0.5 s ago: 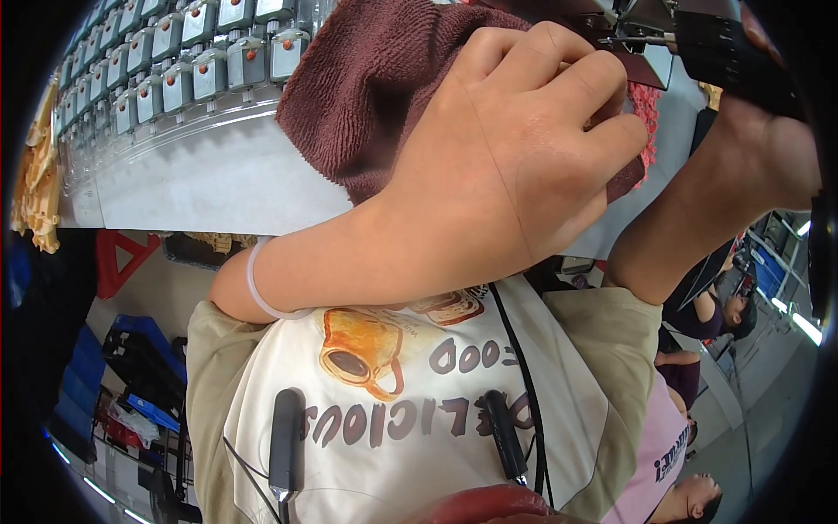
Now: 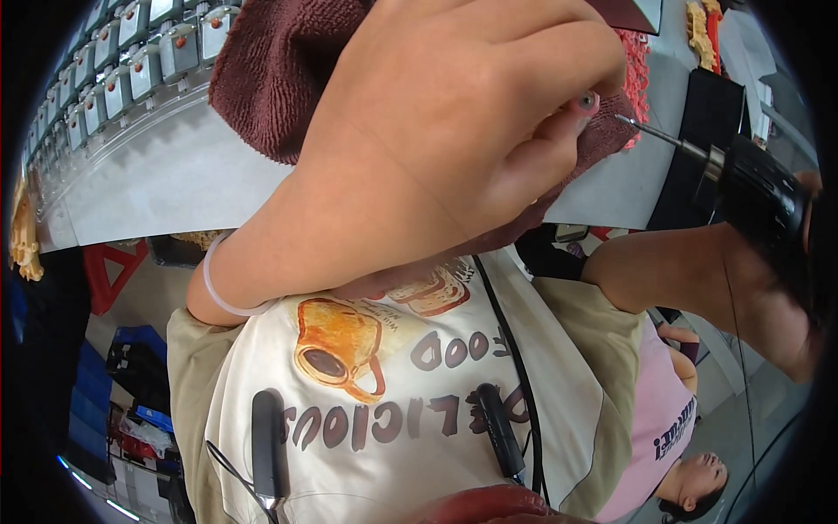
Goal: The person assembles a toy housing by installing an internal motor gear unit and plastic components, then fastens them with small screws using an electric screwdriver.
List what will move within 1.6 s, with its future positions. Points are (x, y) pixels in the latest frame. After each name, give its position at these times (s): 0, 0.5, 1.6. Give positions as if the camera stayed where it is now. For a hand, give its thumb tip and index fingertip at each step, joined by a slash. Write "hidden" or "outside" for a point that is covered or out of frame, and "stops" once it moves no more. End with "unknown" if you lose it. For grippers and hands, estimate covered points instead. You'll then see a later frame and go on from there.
black electric screwdriver: hidden (752, 186) (728, 173)
left hand: (560, 119)/(594, 89) (592, 112)/(627, 90) (571, 99)/(617, 83)

